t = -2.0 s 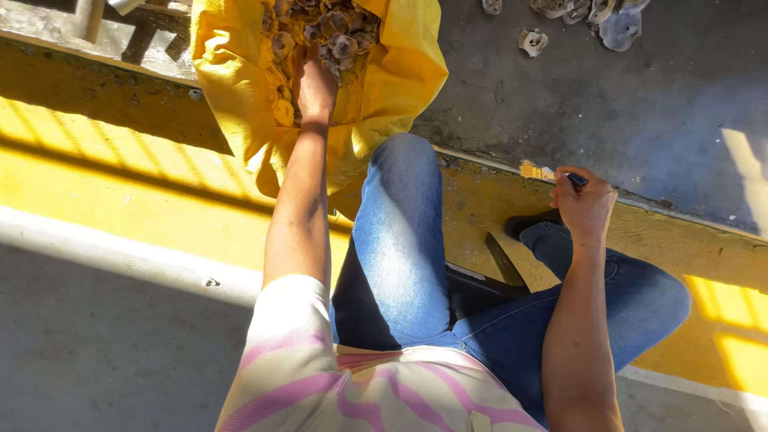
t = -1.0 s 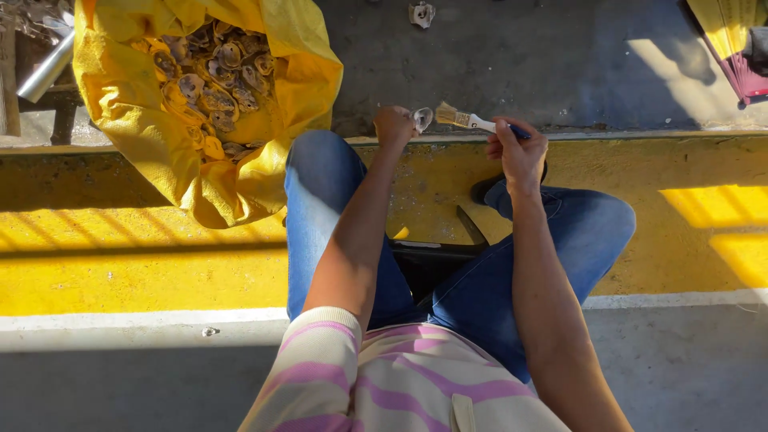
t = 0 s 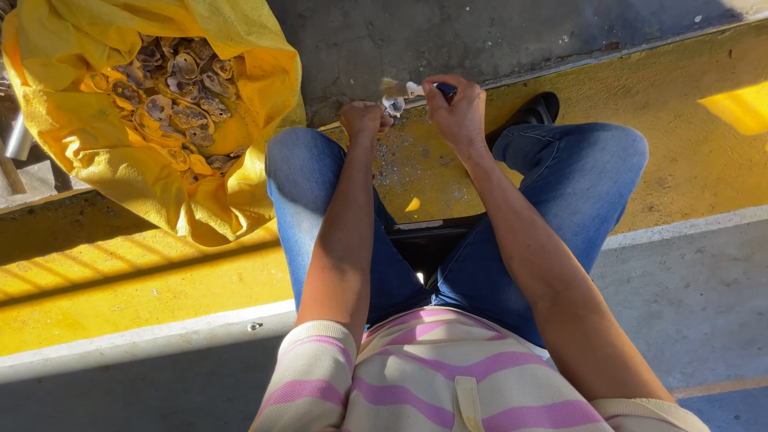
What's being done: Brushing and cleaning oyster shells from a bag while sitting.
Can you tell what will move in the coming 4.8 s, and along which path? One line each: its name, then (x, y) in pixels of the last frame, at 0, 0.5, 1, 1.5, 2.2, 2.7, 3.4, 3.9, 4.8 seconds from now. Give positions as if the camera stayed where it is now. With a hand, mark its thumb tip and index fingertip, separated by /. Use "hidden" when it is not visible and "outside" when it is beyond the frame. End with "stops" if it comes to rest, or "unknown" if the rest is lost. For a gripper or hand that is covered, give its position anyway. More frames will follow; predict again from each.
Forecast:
small paintbrush with blue and white handle: (415, 89) (418, 91) (418, 91) (416, 98) (425, 97) (419, 105) (407, 96) (407, 100) (411, 102)
oyster shell with purplish-white interior: (392, 106) (387, 106) (390, 109) (379, 99) (381, 102) (380, 100) (376, 95) (373, 102) (370, 107)
left hand: (379, 106)/(379, 107) (377, 104)/(376, 105) (378, 111)/(379, 113) (373, 105)/(374, 95) (375, 110)/(368, 97) (374, 112)/(368, 93) (376, 107)/(365, 83) (374, 110)/(364, 94) (375, 113)/(364, 96)

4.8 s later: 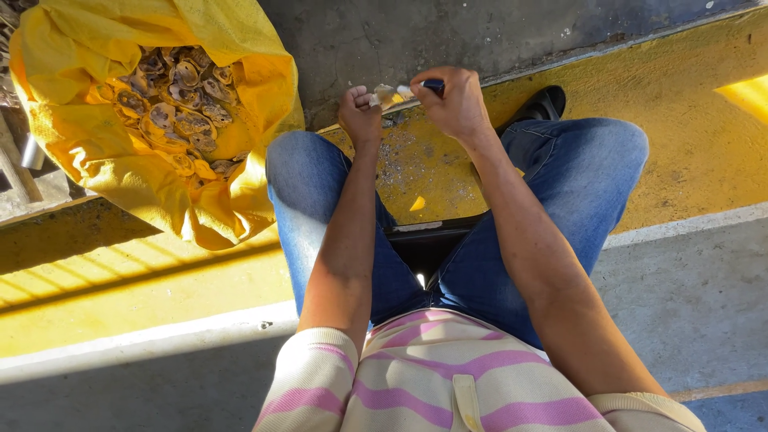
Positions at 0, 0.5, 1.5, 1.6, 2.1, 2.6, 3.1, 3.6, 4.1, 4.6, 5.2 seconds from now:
small paintbrush with blue and white handle: (407, 91) (431, 83) (410, 92) (405, 83) (433, 55) (434, 58) (422, 76) (416, 76) (430, 69) (432, 84) (434, 73)
white oyster shell with a hole: hidden hidden hidden hidden hidden hidden hidden hidden (316, 60) (384, 102) (385, 103)
left hand: (376, 105)/(364, 89) (375, 101)/(370, 81) (367, 107)/(359, 94) (368, 105)/(362, 95) (375, 105)/(368, 97) (262, 5)/outside (207, 144)/(199, 137) (214, 132)/(179, 119) (306, 73)/(306, 41) (375, 101)/(375, 89) (374, 104)/(373, 92)
right hand: (415, 88)/(413, 82) (430, 77)/(429, 76) (419, 84)/(418, 84) (416, 81)/(415, 79) (439, 64)/(438, 59) (447, 52)/(444, 50) (434, 69)/(435, 67) (431, 74)/(429, 70) (445, 67)/(445, 62) (438, 77)/(439, 77) (445, 71)/(446, 68)

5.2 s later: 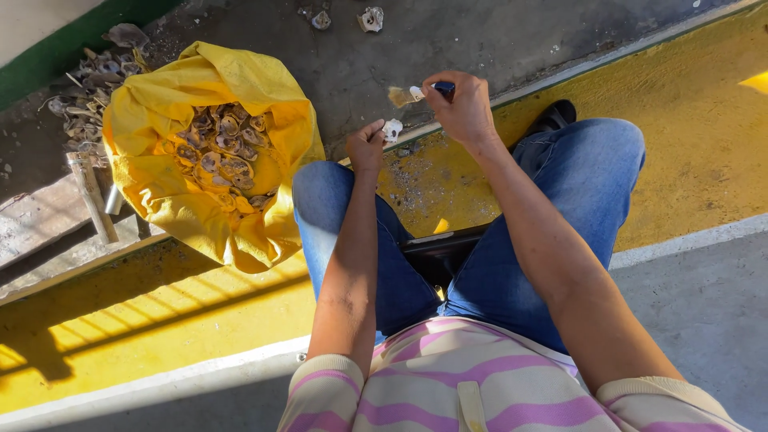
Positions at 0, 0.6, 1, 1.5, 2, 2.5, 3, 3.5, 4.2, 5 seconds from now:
small paintbrush with blue and white handle: (419, 92) (401, 117) (399, 120) (399, 125) (398, 124) (395, 117) (408, 108) (412, 108) (397, 121) (398, 130)
white oyster shell with a hole: (391, 130) (381, 123) (383, 129) (382, 128) (381, 131) (379, 131) (383, 132) (381, 130) (378, 128) (376, 134)
left hand: (381, 131)/(379, 121) (384, 133)/(369, 115) (377, 134)/(372, 120) (378, 135)/(375, 121) (378, 135)/(375, 123) (376, 140)/(371, 126) (379, 141)/(371, 129) (381, 133)/(373, 136) (371, 137)/(376, 137) (366, 138)/(372, 141)
right hand: (428, 90)/(429, 88) (403, 117)/(406, 113) (404, 123)/(404, 116) (405, 130)/(402, 121) (406, 125)/(404, 117) (410, 113)/(410, 111) (420, 102)/(418, 100) (425, 99)/(424, 100) (411, 112)/(410, 110) (409, 119)/(407, 117)

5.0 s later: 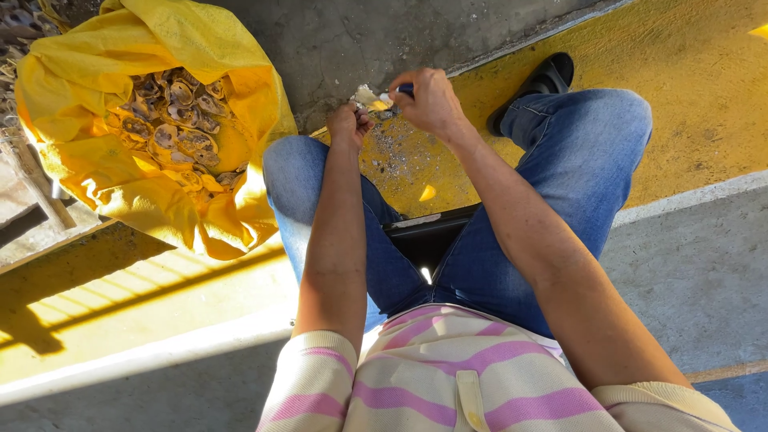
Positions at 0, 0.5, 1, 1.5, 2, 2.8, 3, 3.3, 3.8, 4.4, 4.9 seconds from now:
small paintbrush with blue and white handle: (388, 97) (382, 94) (393, 74) (405, 51) (399, 79) (416, 63) (413, 57) (391, 66) (395, 85) (382, 83) (366, 112)
white oyster shell with a hole: (364, 97) (365, 95) (368, 94) (368, 82) (374, 91) outside hidden hidden hidden hidden hidden
small gray oyster shell: hidden hidden hidden hidden hidden hidden hidden hidden hidden (179, 146) (326, 93)
left hand: (352, 102)/(359, 105) (355, 105)/(361, 108) (362, 96)/(367, 105) (363, 94)/(360, 94) (369, 103)/(369, 95) (346, 14)/(338, 0) outside (245, 176)/(248, 173) (212, 170)/(213, 169) (186, 145)/(181, 139) (306, 82)/(318, 74)
right hand: (401, 84)/(398, 81) (391, 90)/(390, 85) (413, 69)/(411, 66) (417, 50)/(416, 47) (411, 69)/(408, 65) (428, 48)/(427, 48) (423, 43)/(423, 44) (402, 55)/(403, 53) (403, 76)/(405, 73) (389, 77)/(390, 71) (385, 117)/(381, 103)

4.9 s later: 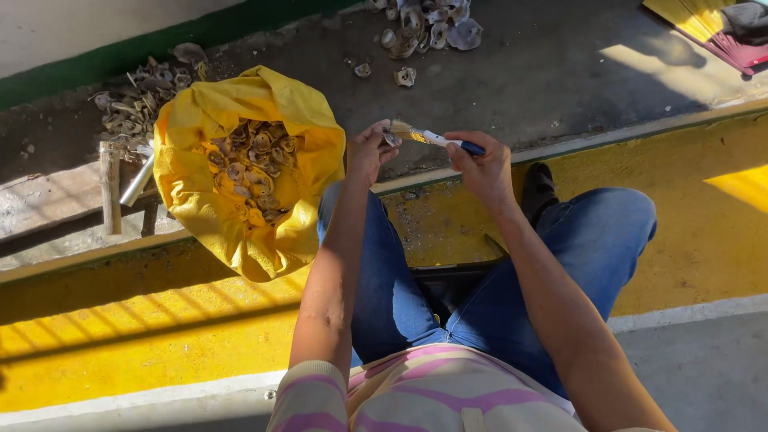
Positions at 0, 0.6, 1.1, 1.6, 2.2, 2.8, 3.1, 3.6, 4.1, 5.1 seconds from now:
small paintbrush with blue and white handle: (436, 139) (437, 143) (447, 145) (425, 165) (458, 143) (446, 150) (440, 160) (453, 157) (451, 158) (448, 150)
small gray oyster shell: (391, 138) (400, 137) (403, 144) (405, 135) (407, 132) (407, 138) (406, 146) (408, 159) (408, 158) (410, 149)
left hand: (380, 126)/(389, 124) (394, 130)/(399, 125) (399, 136)/(402, 132) (402, 132)/(401, 123) (404, 131)/(403, 121) (400, 135)/(405, 129) (401, 140)/(406, 135) (401, 143)/(404, 151) (403, 145)/(400, 159) (407, 149)/(410, 150)
right hand: (450, 145)/(448, 136) (444, 153)/(444, 143) (453, 144)/(454, 140) (435, 163)/(432, 155) (454, 163)/(447, 156) (459, 154)/(458, 144) (451, 161)/(450, 153) (462, 154)/(461, 151) (463, 151)/(461, 149) (459, 148)/(458, 145)

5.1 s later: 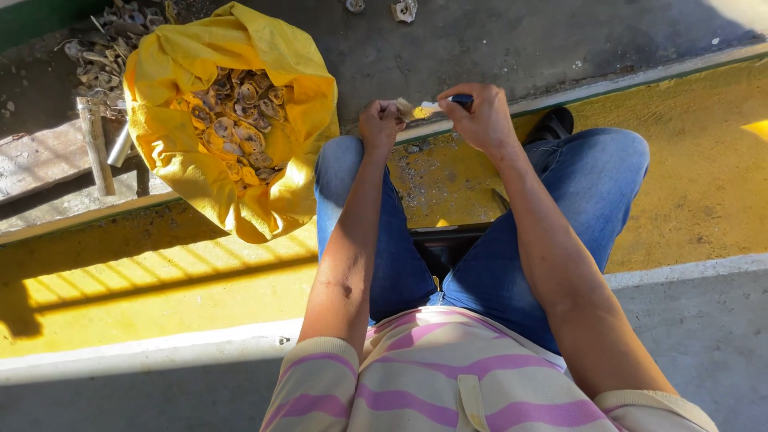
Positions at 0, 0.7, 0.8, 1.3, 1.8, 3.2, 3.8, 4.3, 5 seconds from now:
small paintbrush with blue and white handle: (432, 107) (452, 111) (456, 100) (440, 107) (462, 121) (428, 97) (421, 106) (454, 80) (456, 100)
small gray oyster shell: (397, 110) (405, 124) (405, 123) (398, 115) (402, 133) hidden hidden hidden hidden
small whitish oyster shell: hidden hidden hidden hidden hidden hidden (249, 119) (372, 95) (416, 121)
left hand: (394, 110)/(398, 111) (399, 114)/(400, 108) (397, 112)/(400, 110) (391, 107)/(396, 120) (401, 121)/(395, 125) (255, 107)/(243, 101) (242, 124)/(241, 119) (368, 103)/(365, 99) (413, 126)/(408, 122)
right hand: (444, 103)/(443, 99) (454, 106)/(453, 102) (468, 95)/(465, 92) (458, 95)/(456, 94) (471, 110)/(468, 107) (438, 94)/(437, 87) (430, 107)/(429, 98) (475, 72)/(471, 74) (467, 90)/(465, 98)

